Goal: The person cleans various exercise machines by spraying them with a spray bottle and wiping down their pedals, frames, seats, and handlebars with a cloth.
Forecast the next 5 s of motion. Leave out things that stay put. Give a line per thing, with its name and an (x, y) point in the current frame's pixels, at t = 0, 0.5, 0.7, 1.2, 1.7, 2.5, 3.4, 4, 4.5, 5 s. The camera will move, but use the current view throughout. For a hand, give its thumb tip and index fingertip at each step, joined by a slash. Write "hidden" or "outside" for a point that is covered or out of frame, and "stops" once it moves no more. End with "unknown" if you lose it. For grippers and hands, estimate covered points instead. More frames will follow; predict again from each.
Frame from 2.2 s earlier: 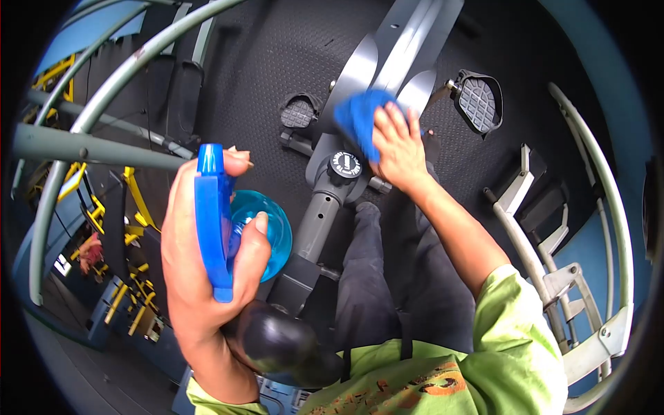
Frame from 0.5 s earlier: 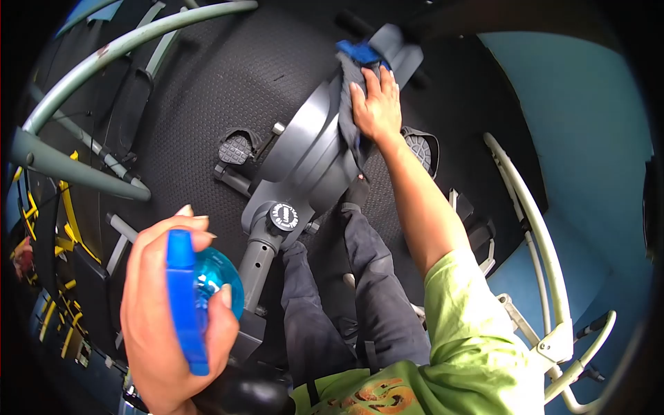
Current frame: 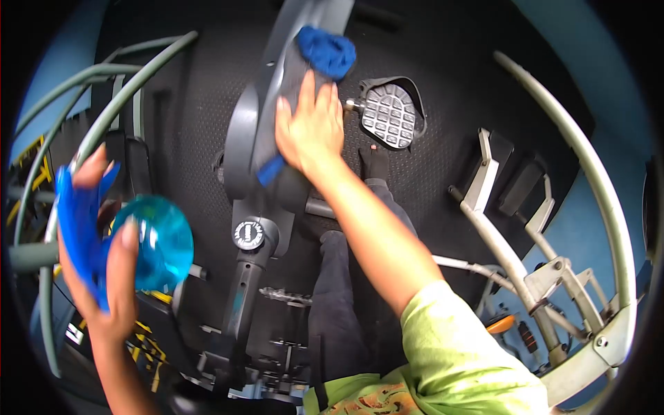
blue spray bottle: (130, 241) (259, 57) (274, 54) (268, 46) (285, 28) (290, 24) (294, 23) (294, 22) (290, 23) (288, 25)
blue and gray cloth: (309, 88) (330, 45) (327, 7) outside (338, 7) (356, 30) (343, 87) (356, 40) (351, 105) (346, 86)
left hand: (123, 223)/(91, 162) (265, 47)/(243, 11) (280, 51)/(261, 15) (292, 56)/(279, 21) (299, 58)/(322, 8) (301, 51)/(309, 12) (299, 47)/(314, 9) (299, 45)/(314, 9) (297, 52)/(317, 8) (297, 56)/(316, 6)
right hand: (283, 106)/(316, 76) (293, 54)/(333, 37) (319, 2)/outside (328, 1)/outside (347, 3)/outside (359, 22)/(347, 17) (345, 85)/(330, 82) (351, 59)/(341, 56) (344, 129)/(339, 125) (370, 130)/(366, 125)

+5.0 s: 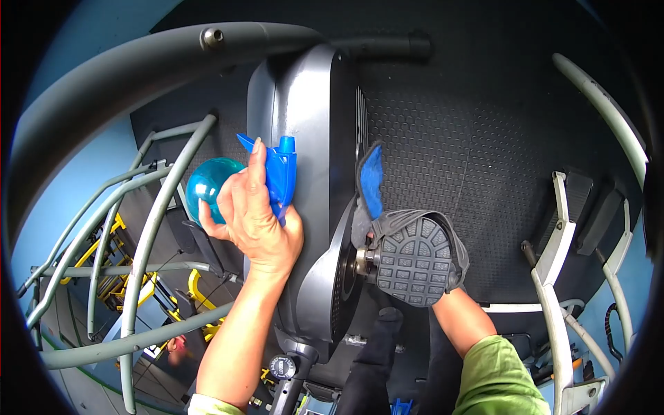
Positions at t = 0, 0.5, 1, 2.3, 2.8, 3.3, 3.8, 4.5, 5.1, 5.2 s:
blue spray bottle: (239, 187) (242, 183) (245, 180) (235, 188) (249, 247) (246, 241) (245, 244) (243, 241) (240, 243) (237, 246)
blue and gray cloth: (368, 192) (335, 211) (381, 196) (392, 215) (360, 281) (355, 286) hidden hidden (372, 300) (361, 270)
left hand: (276, 209)/(257, 144) (277, 205)/(261, 143) (273, 205)/(261, 144) (264, 181)/(246, 151) (271, 239)/(257, 221) (266, 246)/(252, 214) (266, 246)/(251, 216) (267, 249)/(253, 216) stops
right hand: (403, 253)/(400, 242) (369, 223)/(357, 217) (387, 198)/(366, 196) (377, 243)/(364, 227) (346, 292)/(338, 271) (320, 315)/(331, 290) (420, 234)/(398, 223) (398, 242)/(387, 228) (361, 328)/(367, 313) (353, 293)/(356, 279)

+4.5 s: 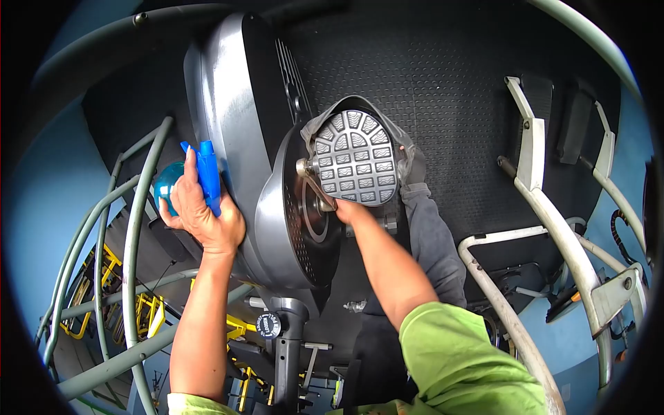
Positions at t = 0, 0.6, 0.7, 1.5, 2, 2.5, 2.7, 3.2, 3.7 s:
blue spray bottle: (190, 181) (189, 185) (187, 187) (187, 186) (175, 233) hidden hidden outside outside
blue and gray cloth: hidden (327, 215) (313, 192) (338, 225) (398, 309) (391, 410) outside outside outside
left hand: (217, 189)/(191, 150) (220, 193)/(192, 151) (219, 192)/(192, 150) (223, 197)/(191, 150) (164, 208)/(123, 180) unknown
right hand: (359, 174)/(346, 165) (325, 250)/(325, 231) (312, 219)/(311, 203) (332, 239)/(332, 231) (393, 319)/(397, 297) outside/(395, 404) outside outside unknown

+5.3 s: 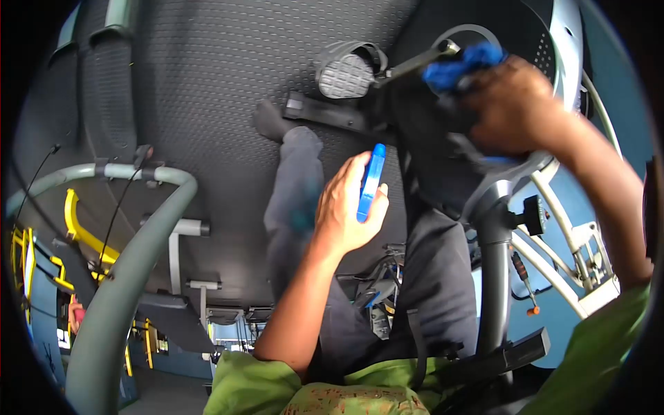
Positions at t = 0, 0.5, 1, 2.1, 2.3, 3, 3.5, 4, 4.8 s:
blue spray bottle: (363, 189) (387, 168) (408, 159) (354, 149) (351, 154) (359, 147) (362, 152) (357, 145) (355, 142)
blue and gray cloth: (472, 88) (464, 24) (482, 17) (390, 46) (409, 9) outside (467, 48) (425, 16) outside
left hand: (382, 189)/(375, 156) (402, 172)/(402, 140) (414, 163)/(413, 138) (367, 149)/(363, 122) (365, 156)/(362, 128) (369, 151)/(366, 123) (370, 156)/(367, 130) (366, 150)/(363, 122) (363, 149)/(360, 117)
right hand: (485, 118)/(478, 97) (466, 28)/(465, 24) (472, 69)/(473, 47) (398, 63)/(404, 59) (408, 40)/(408, 38) (488, 48)/(488, 42) (484, 47)/(490, 45) (420, 55)/(428, 48) outside

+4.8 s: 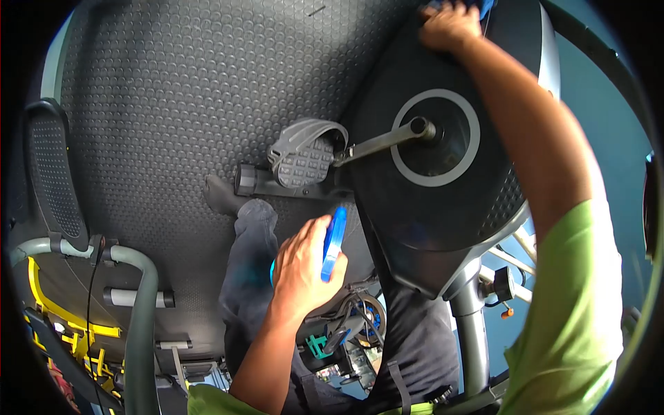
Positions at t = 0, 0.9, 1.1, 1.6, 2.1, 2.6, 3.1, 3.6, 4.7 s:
blue spray bottle: (327, 247) (313, 255) (312, 253) (313, 255) (315, 298) (330, 368) outside outside outside
blue and gray cloth: (462, 8) (513, 15) (511, 34) (538, 38) (531, 158) (507, 170) (401, 396) hidden (586, 376)
left hand: (336, 253)/(329, 219) (322, 260)/(317, 232) (321, 260)/(315, 227) (323, 258)/(317, 228) (326, 283)/(325, 251) (344, 351)/(337, 322) (330, 408)/(316, 391) outside (553, 411)/(569, 403)
right hand: (422, 26)/(429, 18) (482, 24)/(494, 13) (488, 35)/(499, 20) (516, 36)/(517, 23) (510, 177)/(519, 143) (445, 245)/(454, 191) (405, 404)/(384, 390) unknown

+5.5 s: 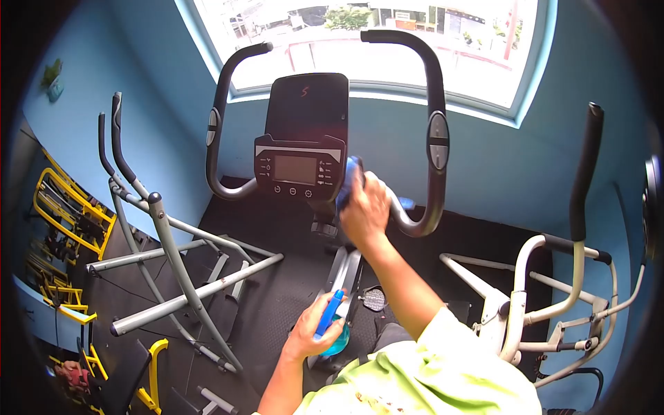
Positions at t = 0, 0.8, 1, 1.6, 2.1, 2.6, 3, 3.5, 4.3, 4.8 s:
blue spray bottle: (331, 327) (348, 332) (347, 335) (350, 310) (339, 306) (376, 282) (395, 259) (380, 267) (374, 252) (382, 259)
blue and gray cloth: (355, 187) (367, 190) (390, 205) (443, 217) (449, 189) (437, 156) (445, 151) (446, 146) (428, 65) (387, 34)
left hand: (339, 322)/(341, 296) (357, 327)/(361, 301) (355, 330)/(360, 306) (357, 305)/(362, 280) (346, 301)/(350, 278) (386, 277)/(390, 250) (417, 252)/(412, 225) (401, 260)/(397, 233) (394, 244)/(390, 219) (406, 251)/(399, 222)
right hand: (346, 196)/(352, 176) (359, 186)/(363, 168) (390, 214)/(399, 205) (456, 236)/(454, 225) (415, 204)/(421, 195) (415, 163)/(422, 154) (417, 161)/(423, 157) (422, 171)/(430, 154) (416, 73)/(426, 73) (380, 43)/(366, 33)

